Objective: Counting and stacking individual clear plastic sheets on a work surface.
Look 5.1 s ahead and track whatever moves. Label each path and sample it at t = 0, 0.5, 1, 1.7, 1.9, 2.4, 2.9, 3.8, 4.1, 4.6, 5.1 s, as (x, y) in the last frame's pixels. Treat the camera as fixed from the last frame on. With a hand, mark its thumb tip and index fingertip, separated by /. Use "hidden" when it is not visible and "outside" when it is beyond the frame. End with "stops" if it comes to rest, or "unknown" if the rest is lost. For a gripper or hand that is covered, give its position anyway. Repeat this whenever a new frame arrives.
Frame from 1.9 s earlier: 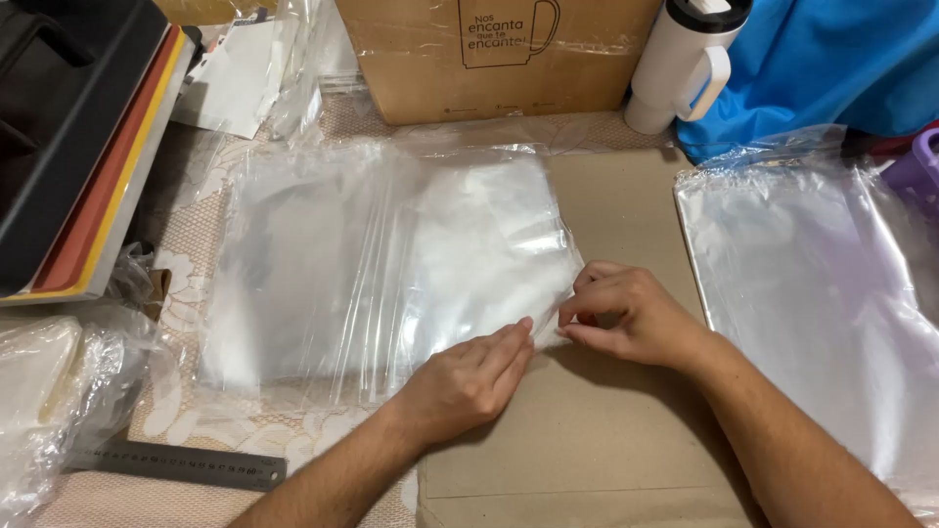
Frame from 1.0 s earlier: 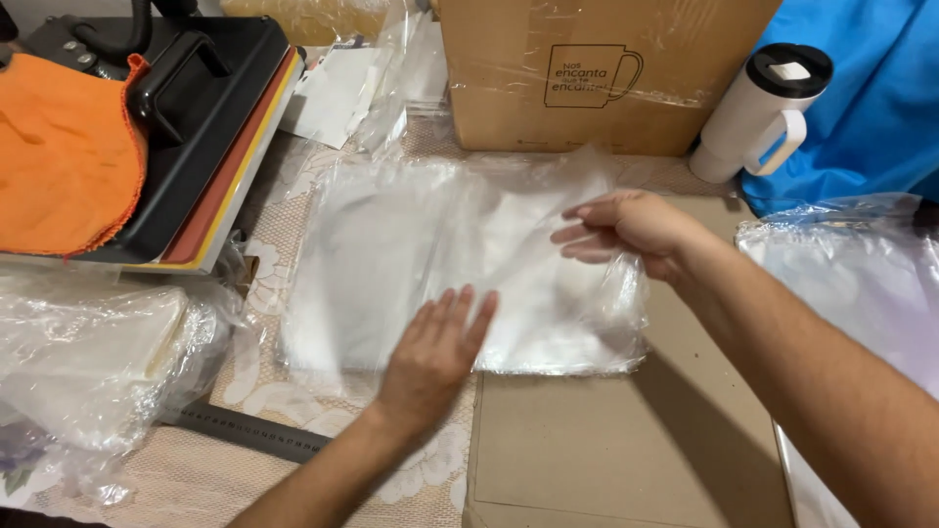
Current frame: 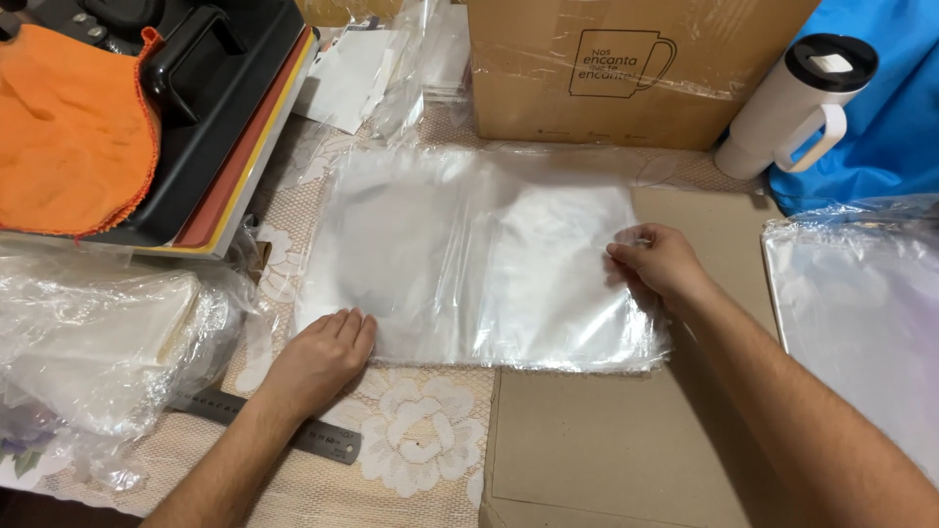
clear plastic sheet: hidden hidden hidden hidden hidden hidden hidden (915, 404) (915, 404) (844, 386) (722, 371)
left hand: (362, 346)/(370, 328) (483, 165)/(493, 142) (491, 196)/(485, 173) (397, 185)/(365, 170) (378, 189)/(349, 172) (524, 327)/(513, 259) (470, 354)/(459, 266) (816, 491)/(847, 417) (845, 489)/(843, 406) (791, 325)/(758, 311) (651, 262)/(650, 276)
right hand: (607, 248)/(616, 239) (523, 126)/(515, 116) (499, 187)/(509, 173) (536, 178)/(574, 163) (567, 181)/(602, 168) (501, 317)/(490, 261) (550, 366)/(560, 284) (885, 459)/outside (888, 467)/outside (732, 473)/(737, 443) (756, 383)/(774, 395)

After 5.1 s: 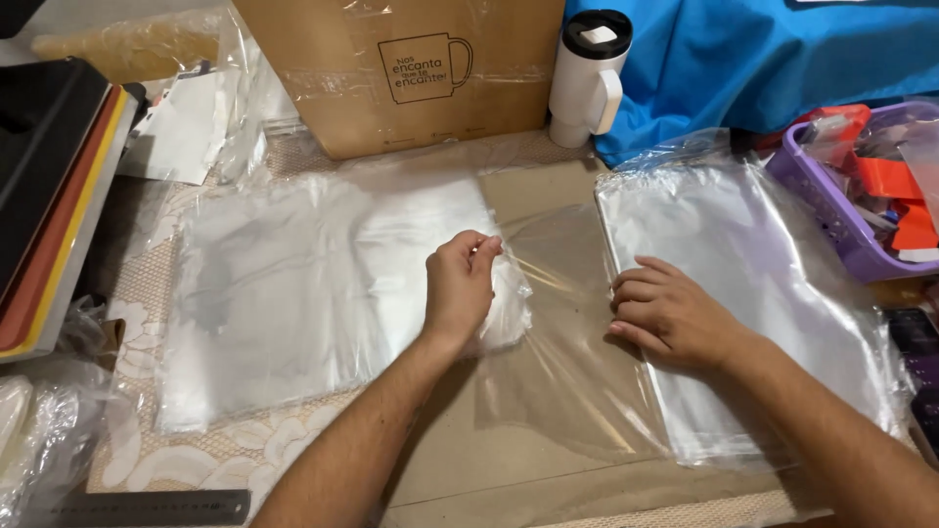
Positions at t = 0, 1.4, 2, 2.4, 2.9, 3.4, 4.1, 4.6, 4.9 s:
clear plastic sheet: (580, 323) (325, 288) (328, 281) (336, 283) stops
clear plastic sheet: hidden (729, 292) (729, 292) (729, 292) (729, 292) (717, 284) (576, 334) (587, 302) (515, 224)
left hand: (494, 240)/(499, 253) (188, 272)/(165, 228) (196, 289)/(192, 254) (229, 268)/(198, 232) (677, 401)/(685, 330) (616, 236)/(633, 257) (504, 282)/(505, 288) (554, 188)/(541, 210) (440, 64)/(438, 82)
right hand: (603, 325)/(626, 331) (487, 375)/(464, 347) (517, 318)/(496, 311) (630, 307)/(671, 246) (737, 356)/(834, 344) (654, 375)/(662, 343) (623, 321)/(626, 328) (612, 327)/(632, 335) (608, 328)/(631, 337)

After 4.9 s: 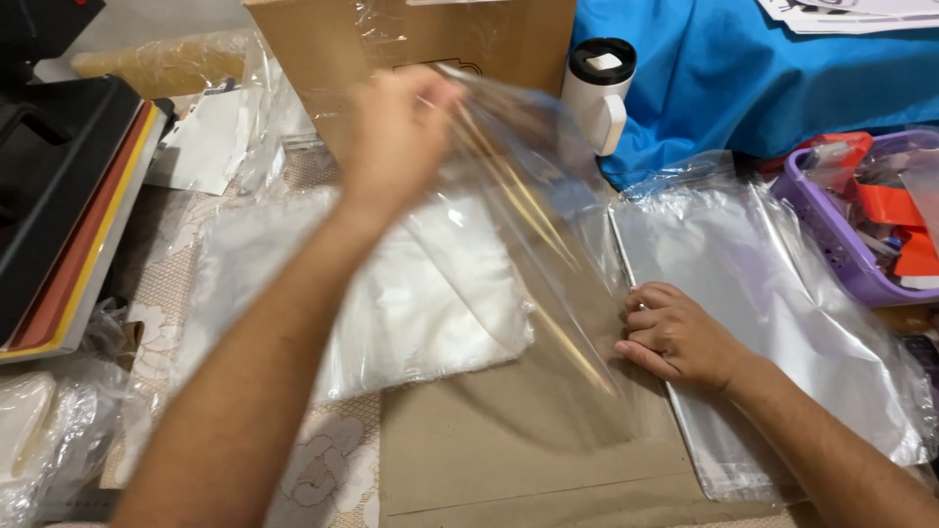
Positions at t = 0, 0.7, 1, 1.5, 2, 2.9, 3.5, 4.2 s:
clear plastic sheet: (528, 242) (363, 288) (349, 293) stops
clear plastic sheet: hidden (740, 318) (740, 318) (740, 318) (740, 318) (740, 318) (766, 326) (753, 333)
left hand: (461, 90)/(458, 107) (201, 260)/(213, 269) (209, 279)/(187, 255) (201, 298)/(173, 254) (650, 424)/(658, 350) (694, 411)/(687, 336) (675, 283)/(670, 303) (666, 297)/(689, 294)
right hand: (618, 347)/(641, 357) (561, 344)/(559, 333) (477, 372)/(479, 309) (526, 370)/(497, 349) (728, 388)/(826, 376) (804, 401)/(849, 377) (657, 405)/(645, 383) (712, 413)/(783, 402)

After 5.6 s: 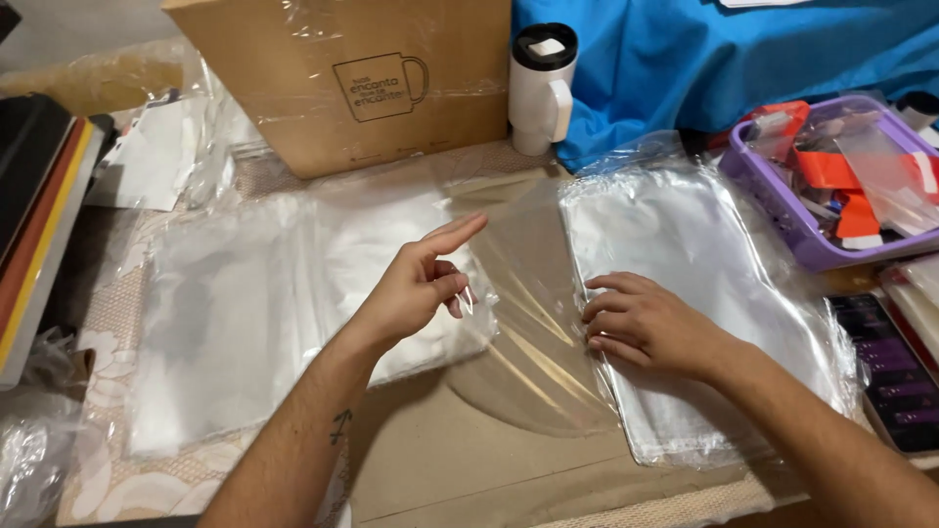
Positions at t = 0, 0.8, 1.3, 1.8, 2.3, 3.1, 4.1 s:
clear plastic sheet: (543, 308) (320, 239) (315, 293) (299, 297) stops
clear plastic sheet: hidden (667, 273) (667, 273) (667, 273) (667, 273) (667, 273) (641, 302)
left hand: (460, 280)/(483, 217) (128, 212)/(131, 131) (153, 331)/(152, 273) (158, 326)/(151, 284) (228, 261)/(206, 238) (644, 404)/(640, 326) (539, 295)/(551, 287)
right hand: (584, 340)/(589, 339) (592, 318)/(622, 324) (556, 317)/(580, 321) (440, 363)/(436, 308) (443, 366)/(436, 292) (714, 375)/(734, 334) (606, 408)/(616, 388)

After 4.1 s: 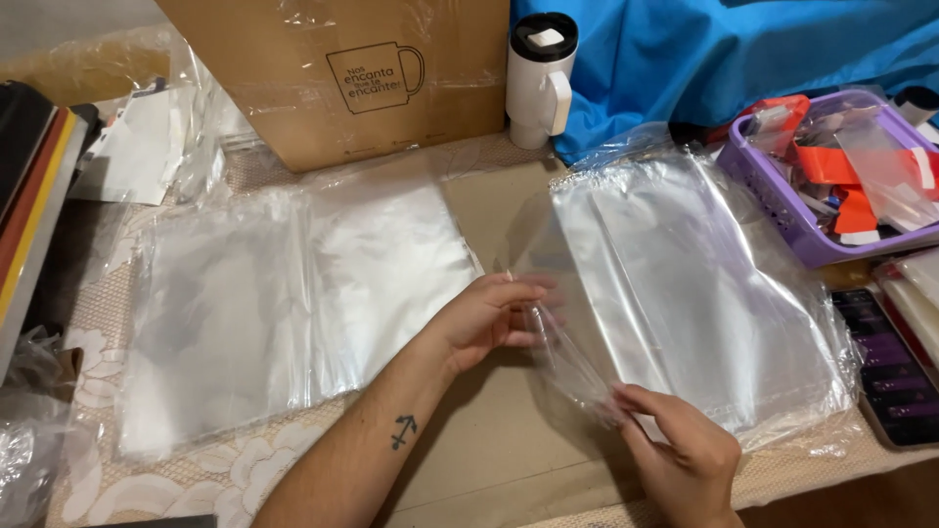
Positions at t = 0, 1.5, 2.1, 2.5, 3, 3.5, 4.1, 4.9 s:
clear plastic sheet: (646, 301) (683, 302) (490, 273) (367, 254) (320, 295) (304, 298) (307, 295) (297, 301)
left hand: (543, 294)/(555, 285) (609, 233)/(609, 234) (423, 176)/(432, 166) (192, 128)/(207, 128) (136, 269)/(158, 273) (150, 300)/(127, 279) (146, 319)/(110, 292) (324, 229)/(298, 200)
right hand: (611, 408)/(621, 388) (732, 347)/(755, 314) (547, 332)/(565, 326) (566, 319)/(608, 319) (455, 380)/(436, 320) (424, 393)/(423, 321) (430, 374)/(423, 321) (428, 377)/(424, 316)

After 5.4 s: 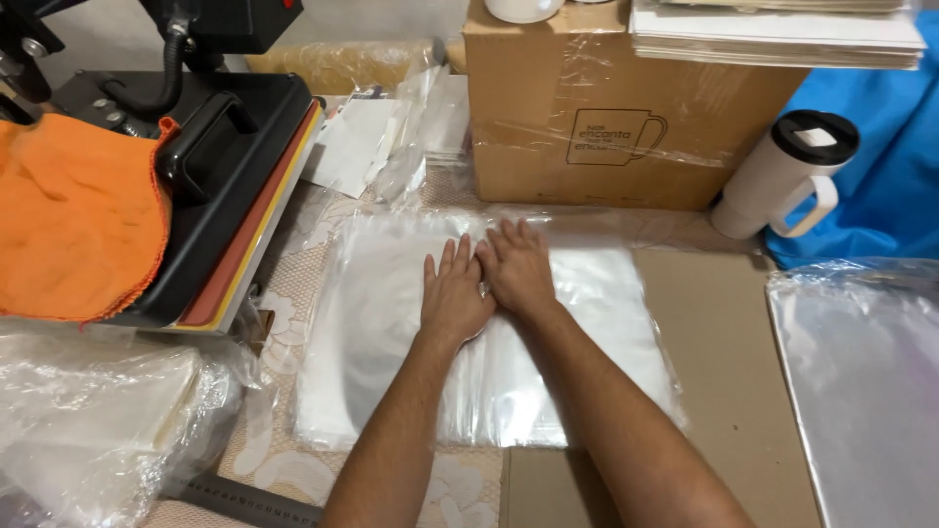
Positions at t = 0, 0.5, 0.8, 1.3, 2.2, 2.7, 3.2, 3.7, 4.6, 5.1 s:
clear plastic sheet: (866, 389) (866, 389) (866, 389) (866, 389) (754, 447) (737, 436) (789, 404) (535, 304) (494, 339) (488, 331)
left hand: (499, 284)/(482, 247) (426, 253)/(380, 242) (528, 288)/(484, 244) outside/(874, 512) (714, 342)/(672, 335) (676, 343)/(677, 353) (751, 212)/(719, 223) (354, 195)/(363, 218) (505, 391)/(485, 318) (497, 360)/(470, 300)
right hand: (478, 246)/(488, 231) (540, 241)/(564, 217) (643, 294)/(685, 235) outside (895, 523)/(882, 493) (842, 500)/(847, 502) (801, 498)/(828, 505) (839, 487)/(854, 510) (777, 471)/(787, 486) (778, 468)/(778, 463)

